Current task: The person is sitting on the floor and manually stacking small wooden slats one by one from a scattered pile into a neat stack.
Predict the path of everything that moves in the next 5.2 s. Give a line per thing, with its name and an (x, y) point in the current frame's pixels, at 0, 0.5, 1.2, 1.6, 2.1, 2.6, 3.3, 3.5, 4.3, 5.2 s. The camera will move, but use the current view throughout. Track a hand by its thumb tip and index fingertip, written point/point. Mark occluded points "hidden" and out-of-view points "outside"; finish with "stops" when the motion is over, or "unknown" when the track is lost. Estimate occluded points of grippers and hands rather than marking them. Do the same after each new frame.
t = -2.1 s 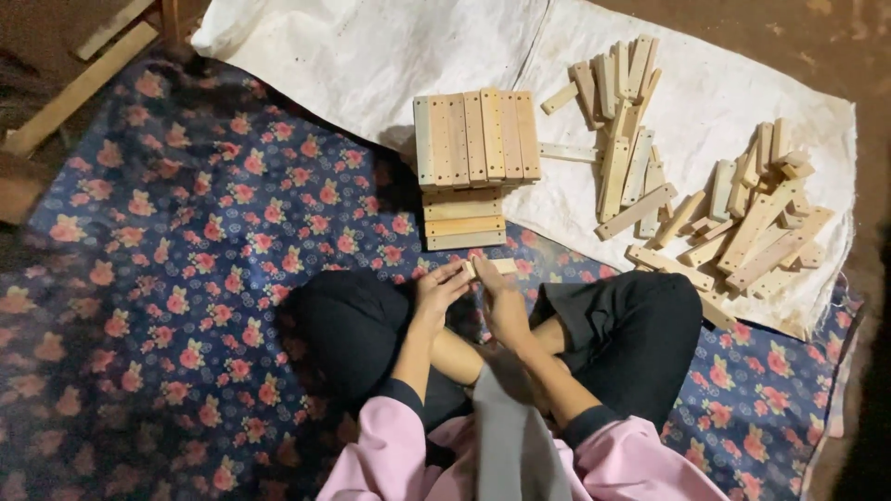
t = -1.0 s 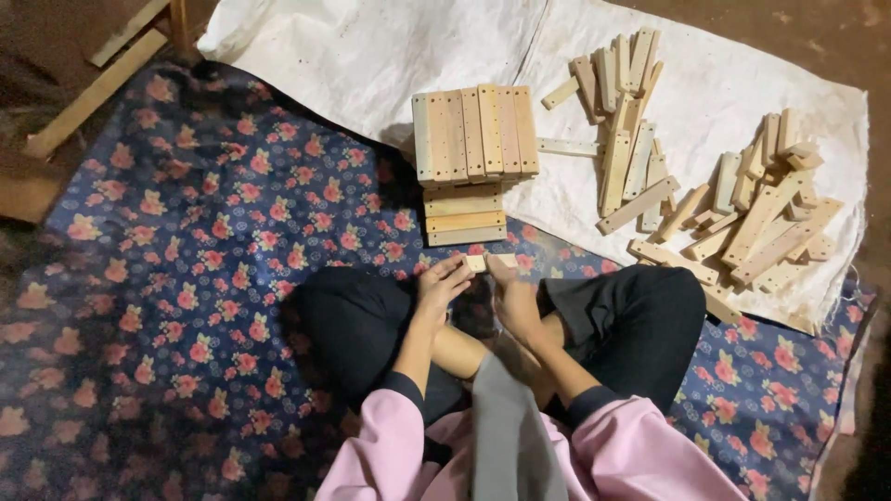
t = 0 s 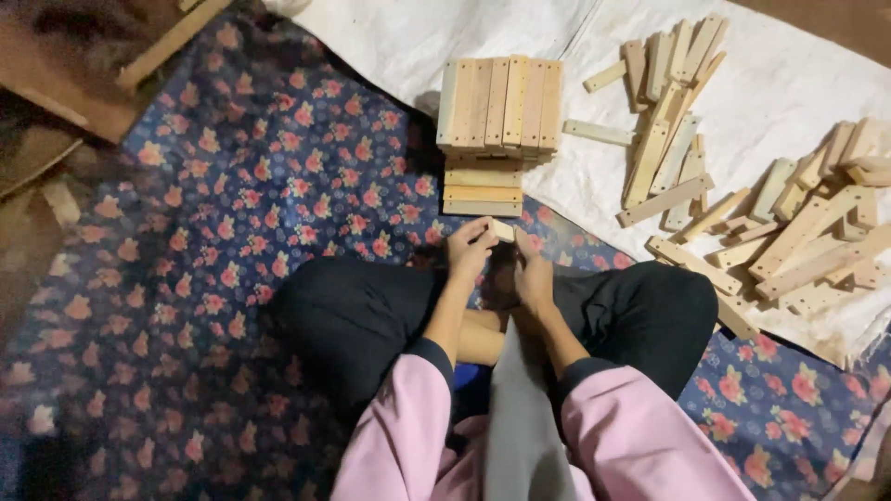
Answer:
small dark piece of sandpaper: (518, 239) (504, 236) (527, 246) (534, 245) (504, 229) (499, 233) (530, 241) (512, 236) (553, 243) (538, 243)
left hand: (492, 231)/(486, 219) (480, 244)/(477, 229) (486, 244)/(482, 233) (484, 249)/(482, 239) (487, 249)/(485, 239) (487, 246)/(484, 237) (491, 248)/(489, 239) (488, 247)/(486, 238) (490, 258)/(483, 238) (494, 257)/(490, 245)
right hand: (516, 259)/(511, 241) (508, 255)/(501, 229) (524, 267)/(526, 238) (533, 268)/(534, 234) (501, 259)/(501, 225) (504, 267)/(498, 229) (529, 266)/(526, 226) (509, 262)/(507, 224) (552, 254)/(552, 231) (531, 264)/(531, 250)

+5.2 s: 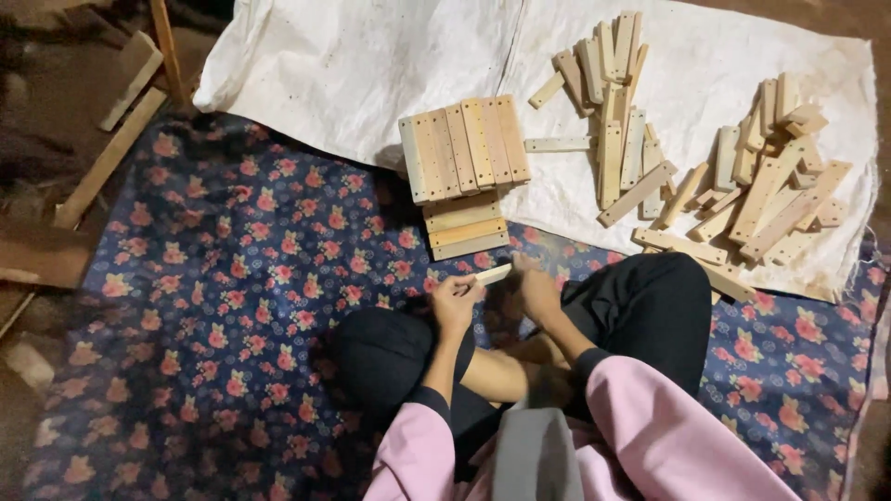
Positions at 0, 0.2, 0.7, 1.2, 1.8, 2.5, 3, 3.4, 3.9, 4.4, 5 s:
small dark piece of sandpaper: (518, 262) (497, 270) (518, 262) (526, 262) (512, 269) (518, 260) (509, 265) (512, 264) (494, 268) (480, 278) (497, 266)
right hand: (518, 283)/(513, 269) (510, 297)/(492, 261) (524, 292)/(513, 255) (530, 284)/(524, 258) (531, 294)/(528, 295) (524, 283)/(516, 250) (511, 289)/(499, 272) (509, 281)/(505, 277) (498, 297)/(488, 272) (497, 321)/(479, 276) (506, 295)/(491, 259)

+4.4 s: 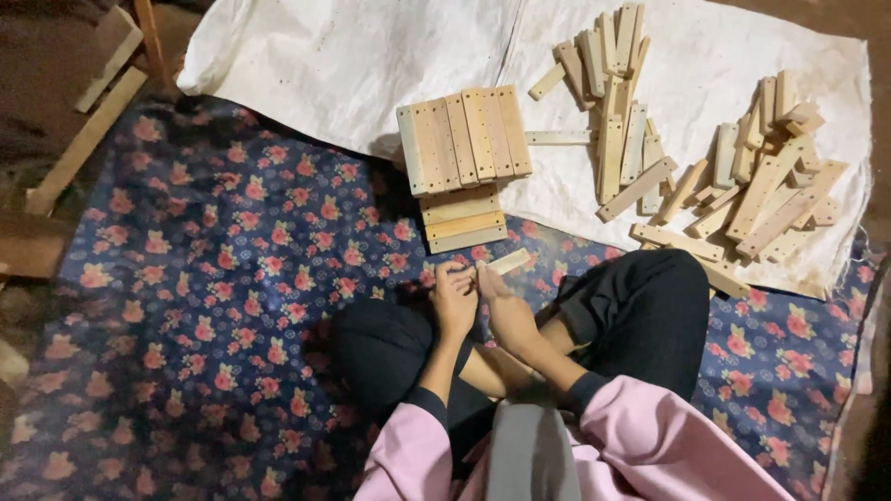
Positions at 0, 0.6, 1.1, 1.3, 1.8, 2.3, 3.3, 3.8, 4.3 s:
small dark piece of sandpaper: (480, 269) (498, 256) (517, 248) (520, 250) (528, 249) (505, 258) (487, 263) (500, 256) (508, 254)
left hand: (480, 284)/(462, 266) (482, 280)/(468, 261) (487, 281)/(472, 264) (484, 280)/(469, 265) (487, 283)/(481, 271) (487, 284)/(479, 272) (481, 281)/(475, 270) stops
right hand: (497, 312)/(479, 266) (506, 286)/(492, 248) (520, 277)/(515, 234) (529, 272)/(525, 263) (540, 274)/(528, 241) (509, 290)/(514, 284) (505, 297)/(501, 297) (506, 291)/(498, 249) (522, 285)/(508, 247)

